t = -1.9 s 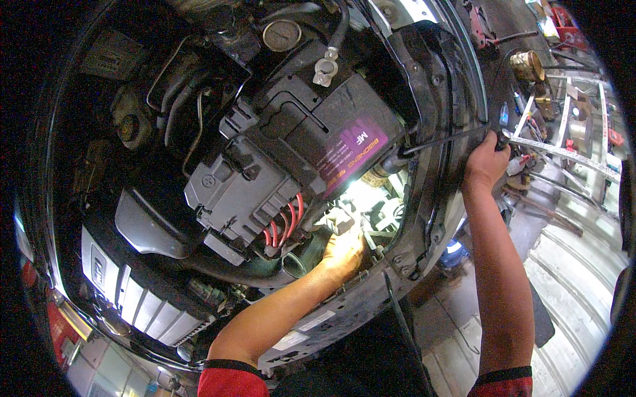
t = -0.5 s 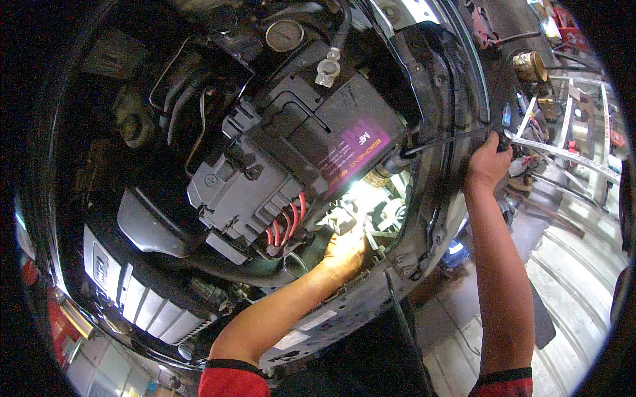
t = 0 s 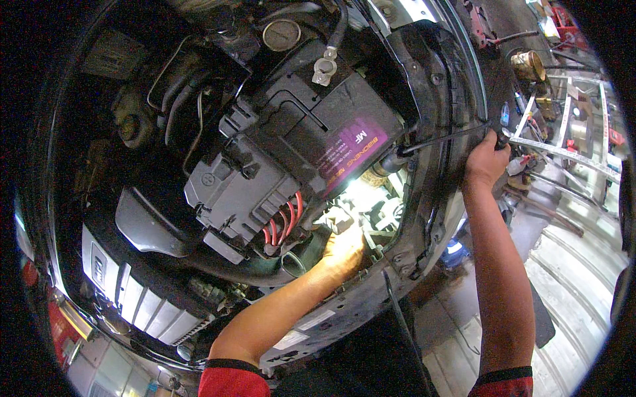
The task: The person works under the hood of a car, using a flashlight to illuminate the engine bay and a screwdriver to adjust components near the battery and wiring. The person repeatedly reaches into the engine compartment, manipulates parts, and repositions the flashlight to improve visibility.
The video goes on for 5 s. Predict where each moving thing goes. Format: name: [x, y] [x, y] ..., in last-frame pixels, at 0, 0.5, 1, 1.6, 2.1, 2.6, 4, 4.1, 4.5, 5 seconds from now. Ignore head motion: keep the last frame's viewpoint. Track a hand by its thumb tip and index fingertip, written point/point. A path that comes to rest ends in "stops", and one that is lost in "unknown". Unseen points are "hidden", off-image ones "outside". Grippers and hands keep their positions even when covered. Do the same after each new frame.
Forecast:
black-handled hand tool: [502, 140] [501, 139] [502, 140] [503, 138] [508, 126] hidden [515, 134] [516, 135] hidden hidden
left hand: [355, 238]/[355, 218] [352, 240]/[356, 222] [349, 234]/[355, 217] [360, 241]/[366, 222] [311, 314]/[302, 291] [266, 333]/[247, 315] [251, 325]/[247, 316] [251, 325]/[249, 315] [250, 326]/[249, 318] [251, 326]/[251, 320]
right hand: [492, 127]/[495, 138] [491, 126]/[495, 138] [492, 126]/[494, 136] [492, 127]/[496, 136] [497, 121]/[500, 131] [507, 117]/[497, 116] [500, 128]/[487, 123] [500, 131]/[486, 124] [500, 136]/[486, 128] [495, 131]/[478, 121]

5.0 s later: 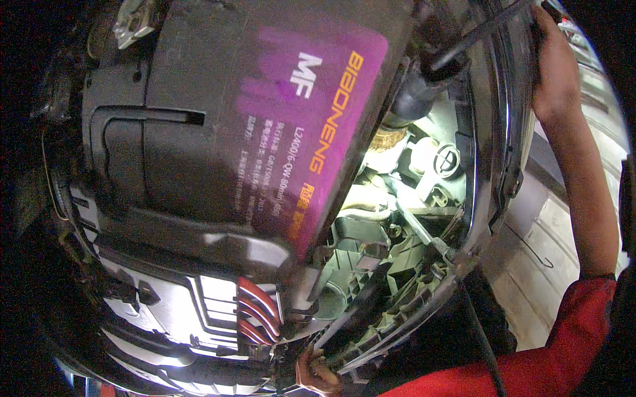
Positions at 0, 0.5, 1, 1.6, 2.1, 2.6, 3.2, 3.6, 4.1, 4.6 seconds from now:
grey plastic hose connector: [366, 208] [366, 208] [366, 208] [366, 208] [366, 208] [366, 208] [366, 208] [366, 208] [374, 197] [375, 196]
left hand: [313, 359]/[311, 350] [310, 360]/[311, 346] [312, 360]/[311, 348] [312, 360]/[308, 348] [313, 359]/[308, 347] [314, 359]/[307, 346] [316, 356]/[308, 347] [380, 333]/[388, 313] [413, 248]/[400, 209] [403, 237]/[391, 197]
right hand: [531, 3]/outside [534, 2]/[504, 1] [533, 1]/outside [531, 1]/outside outside outside outside outside outside outside

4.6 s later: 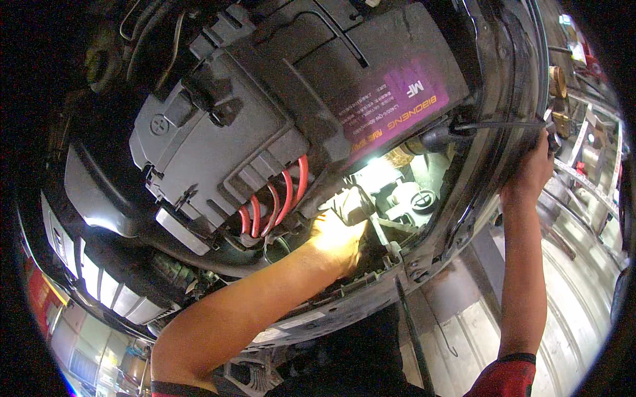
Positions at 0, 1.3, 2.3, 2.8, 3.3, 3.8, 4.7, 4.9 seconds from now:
grey plastic hose connector: [351, 204] [352, 207] [347, 206] [345, 205] [343, 203] [348, 189] hidden hidden
black-handled hand tool: [553, 142] [552, 142] [549, 144] [547, 143] hidden hidden [530, 132] [528, 126]
left hand: [353, 249]/[361, 214] [351, 212]/[357, 193] [339, 215]/[349, 198] [344, 212]/[350, 194] [342, 205]/[346, 190] [362, 210]/[359, 200] [364, 212]/[365, 206] [373, 211]/[371, 207]
right hand: [543, 128]/[531, 125] [542, 129]/[528, 125] [540, 129]/[531, 135] [538, 133]/[529, 132] [537, 130]/[527, 133] [532, 126]/[531, 135] [524, 122]/[524, 134] [522, 118]/[521, 129]

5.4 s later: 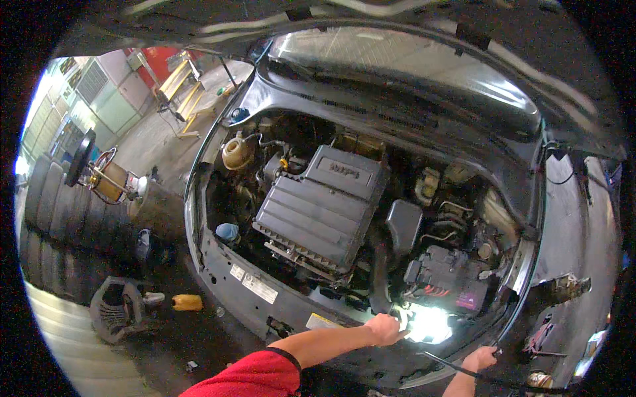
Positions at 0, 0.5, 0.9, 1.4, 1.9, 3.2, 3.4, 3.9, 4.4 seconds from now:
black-handled hand tool: [497, 353] [489, 340] [487, 339] hidden hidden hidden [500, 341] hidden hidden
left hand: [406, 333]/[389, 330] [389, 323]/[392, 311] [395, 316]/[387, 308] [413, 319]/[397, 317] [410, 327]/[401, 318] [410, 323]/[394, 321] [410, 322]/[397, 319] [408, 324]/[399, 321] [398, 337]/[400, 335]
right hand: [496, 346]/[491, 354] [488, 338]/[486, 344] [491, 336]/[487, 343] [501, 336]/[497, 342] [495, 317]/[493, 322] [498, 334]/[495, 337] [501, 333]/[497, 338] [502, 335]/[494, 342] [502, 341]/[497, 346]

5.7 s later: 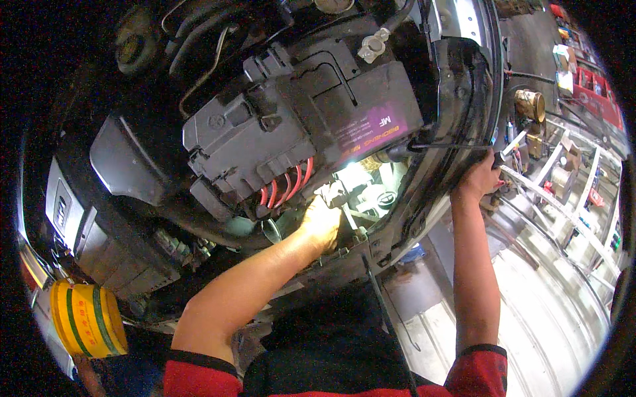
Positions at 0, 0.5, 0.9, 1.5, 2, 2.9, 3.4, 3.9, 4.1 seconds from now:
left hand: [340, 217]/[343, 192] [334, 210]/[334, 187] [332, 213]/[334, 190] [329, 213]/[333, 193] [333, 208]/[335, 192] [323, 207]/[325, 191] [328, 213]/[332, 193] [325, 211]/[327, 197] [319, 209]/[324, 196]

